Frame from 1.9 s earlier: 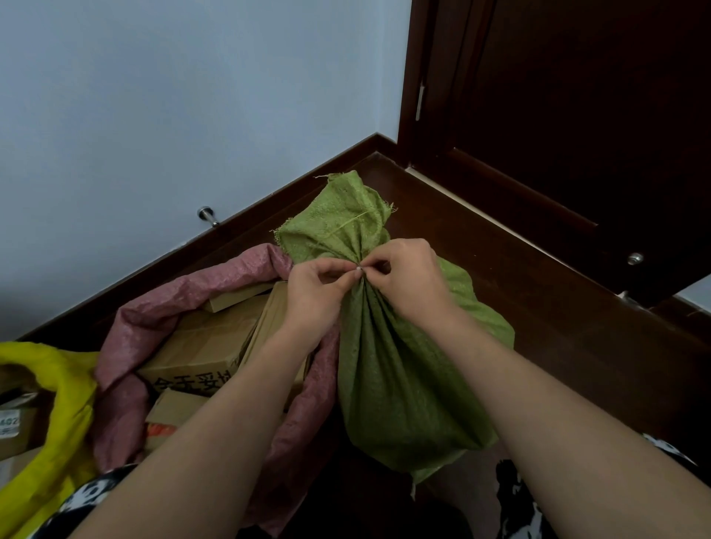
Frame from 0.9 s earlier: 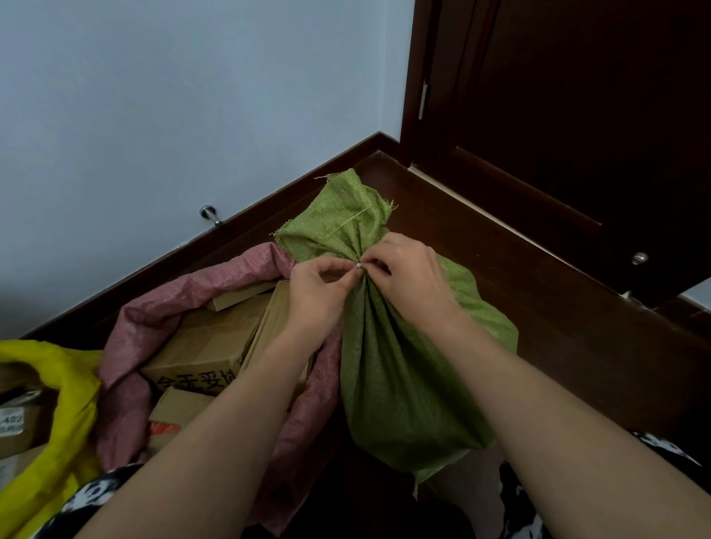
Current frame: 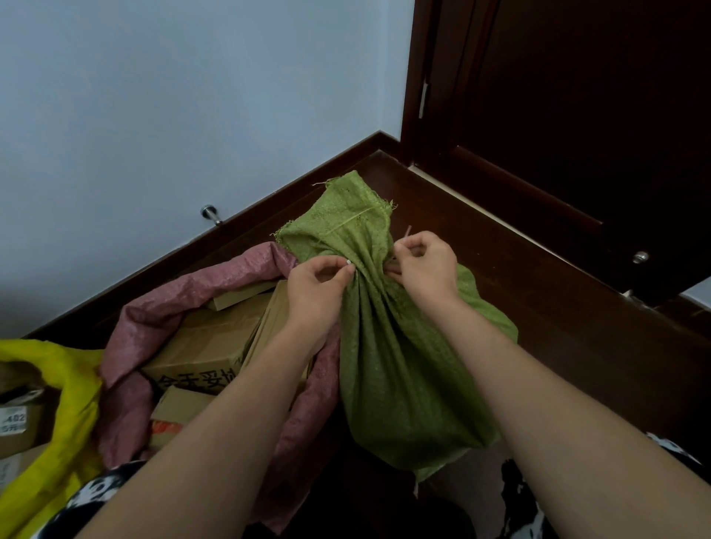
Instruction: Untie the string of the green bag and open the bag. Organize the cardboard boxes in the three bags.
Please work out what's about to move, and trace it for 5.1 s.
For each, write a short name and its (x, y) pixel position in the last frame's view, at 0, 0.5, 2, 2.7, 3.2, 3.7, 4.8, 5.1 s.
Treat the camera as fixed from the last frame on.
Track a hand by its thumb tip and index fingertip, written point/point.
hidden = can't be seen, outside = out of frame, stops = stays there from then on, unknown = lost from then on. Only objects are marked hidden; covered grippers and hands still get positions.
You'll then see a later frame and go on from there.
green woven sack: (400, 339) (405, 347) (405, 347) (405, 347) (405, 347) (405, 347) (413, 331) (418, 332)
thin white tie string: (351, 263) (305, 249) hidden hidden hidden hidden hidden hidden
left hand: (353, 266)/(355, 263) (291, 237)/(292, 234) unknown
right hand: (399, 243)/(395, 245) (395, 231)/(393, 213) unknown

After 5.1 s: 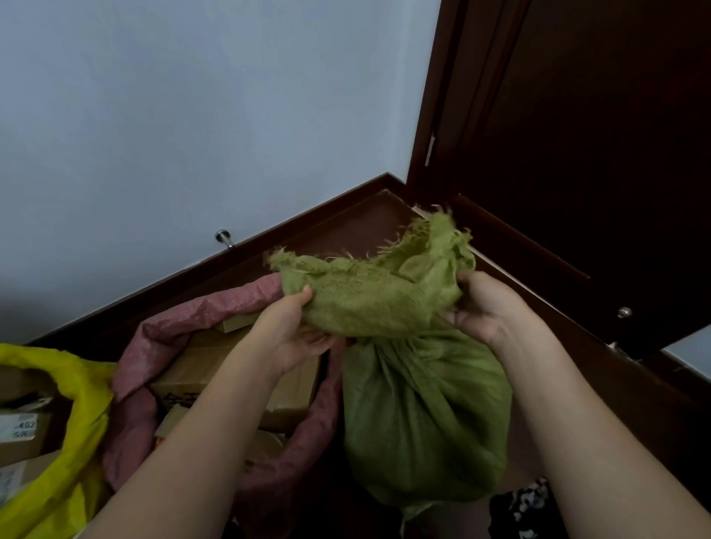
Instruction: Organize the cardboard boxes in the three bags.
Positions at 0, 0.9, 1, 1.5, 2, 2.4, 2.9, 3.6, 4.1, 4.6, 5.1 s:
green woven sack: (413, 367) (434, 394) (435, 395) (431, 389) (428, 389) (423, 406) (426, 394) (434, 408) (432, 402) (430, 399) (432, 389)
left hand: (320, 291)/(323, 296) (429, 359)/(433, 338) (428, 355)/(431, 347) (362, 347)/(345, 373) (369, 352)/(362, 343) (383, 363)/(374, 365) (353, 432)/(344, 387) (417, 355)/(399, 264) (454, 316)/(451, 328) (509, 290)/(481, 261) (456, 289)/(462, 292)
right hand: (444, 276)/(432, 271) (467, 307)/(459, 311) (498, 326)/(480, 311) (534, 328)/(495, 315) (517, 322)/(581, 300) (450, 381)/(450, 377) (541, 317)/(501, 332) (506, 337)/(526, 333) (556, 314)/(537, 295) (522, 292)/(517, 316) (559, 277)/(553, 273)

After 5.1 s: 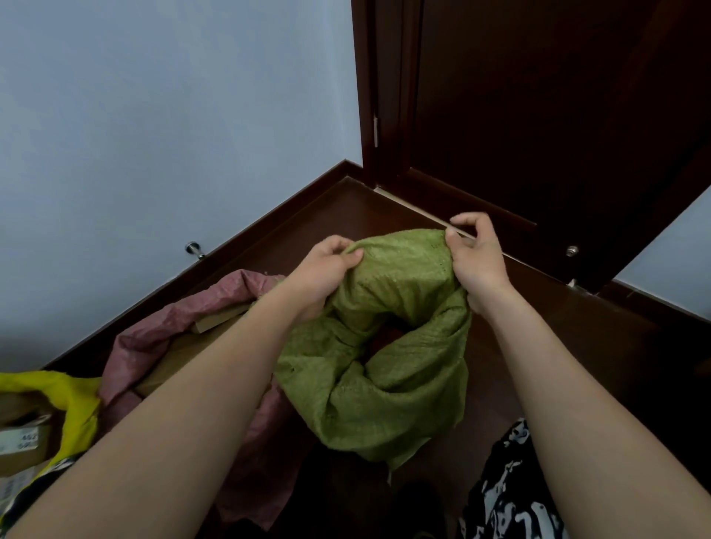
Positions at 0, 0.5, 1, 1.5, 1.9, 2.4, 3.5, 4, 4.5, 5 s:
green woven sack: (380, 347) (381, 345) (385, 351) (389, 356) (398, 353) (400, 360) (398, 359) (400, 359) (398, 348) (393, 353)
left hand: (361, 251)/(366, 253) (412, 248)/(395, 240) (364, 233)/(371, 251) (390, 289)/(369, 264) (347, 252)/(349, 250) (376, 262)/(391, 273) (350, 261)/(364, 261) (364, 275)/(366, 276) (322, 269)/(332, 265) (322, 275)/(329, 282)
right hand: (448, 225)/(443, 223) (411, 229)/(415, 259) (416, 248)/(422, 238) (404, 240)/(398, 256) (448, 240)/(440, 232) (378, 267)/(374, 258) (378, 288)/(378, 244) (412, 243)/(424, 265) (440, 220)/(450, 230) (438, 281)/(438, 282)

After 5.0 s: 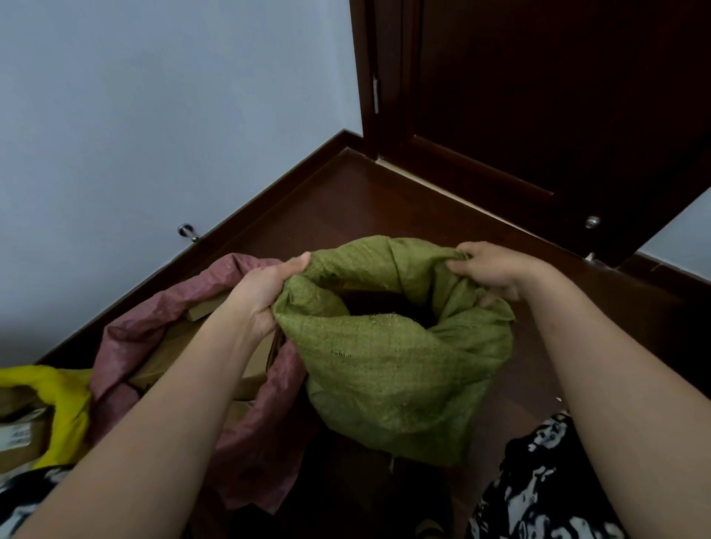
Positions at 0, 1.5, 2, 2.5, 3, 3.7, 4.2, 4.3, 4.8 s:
left hand: (313, 261)/(322, 269) (292, 314)/(300, 298) (302, 305)/(313, 313) (292, 335)/(309, 326) (323, 317)/(329, 312) (291, 315)/(309, 305) (301, 324)/(304, 324) (303, 323)/(304, 324) (285, 328)/(294, 318)
right hand: (444, 263)/(444, 264) (423, 315)/(429, 304) (456, 264)/(434, 266) (486, 282)/(459, 271) (477, 288)/(455, 275) (478, 323)/(469, 302) (478, 253)/(438, 275) (447, 277)/(440, 284) (491, 302)/(511, 280)

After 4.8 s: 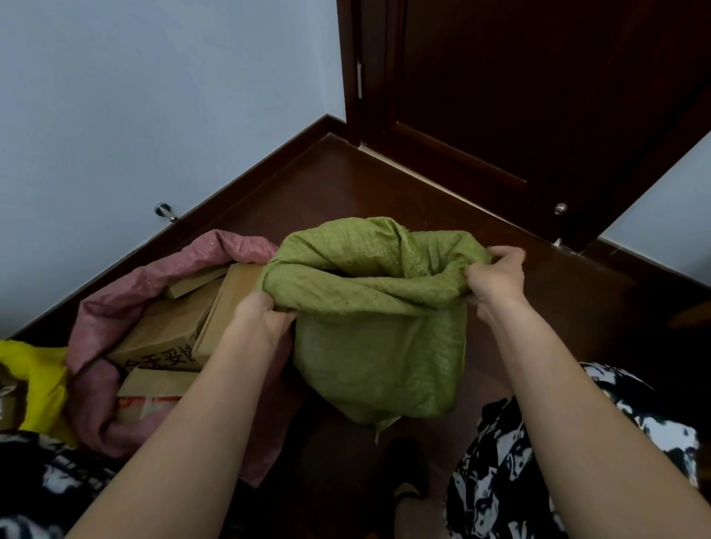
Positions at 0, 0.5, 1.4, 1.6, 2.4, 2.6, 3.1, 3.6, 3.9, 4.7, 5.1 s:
left hand: (272, 298)/(280, 290) (277, 261)/(301, 275) (271, 311)/(296, 300) (272, 299)/(294, 292) (263, 318)/(299, 315) (254, 328)/(289, 320) (247, 320)/(282, 320) (338, 270)/(336, 270) (340, 280)/(333, 252) (356, 230)/(358, 239) (374, 232)/(350, 224)
right hand: (468, 271)/(487, 252) (438, 241)/(410, 251) (450, 292)/(451, 275) (407, 281)/(432, 291) (404, 286)/(417, 274) (450, 254)/(448, 262) (488, 276)/(468, 274) (467, 224)/(459, 256) (422, 275)/(458, 278) (417, 224)/(421, 227) (416, 232)/(417, 246)

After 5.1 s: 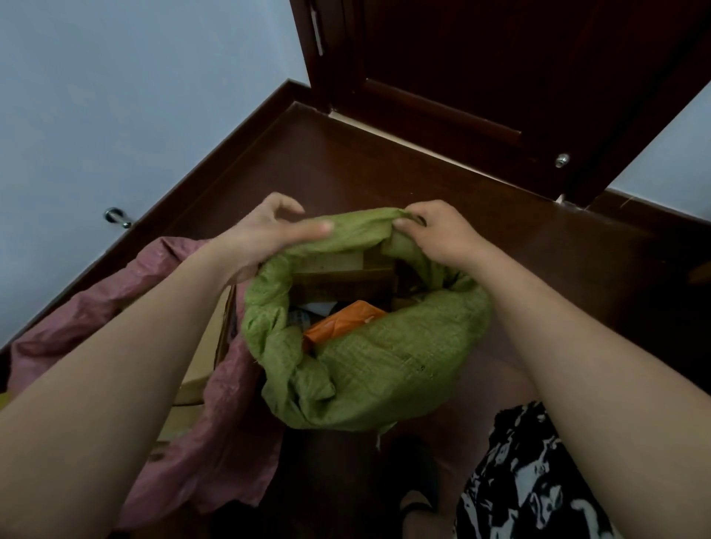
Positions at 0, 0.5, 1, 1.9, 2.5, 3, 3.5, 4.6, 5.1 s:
left hand: (335, 228)/(310, 217) (281, 259)/(280, 263) (287, 241)/(308, 243) (254, 289)/(264, 281) (265, 308)/(248, 312) (253, 273)/(277, 300) (279, 329)/(206, 354) (251, 370)/(270, 347) (286, 374)/(303, 370)
right hand: (392, 218)/(395, 235) (414, 197)/(406, 216) (354, 237)/(367, 190) (379, 199)/(377, 206) (397, 197)/(387, 207) (405, 195)/(418, 199) (448, 265)/(485, 260) (477, 277)/(440, 275) (466, 308)/(463, 322)

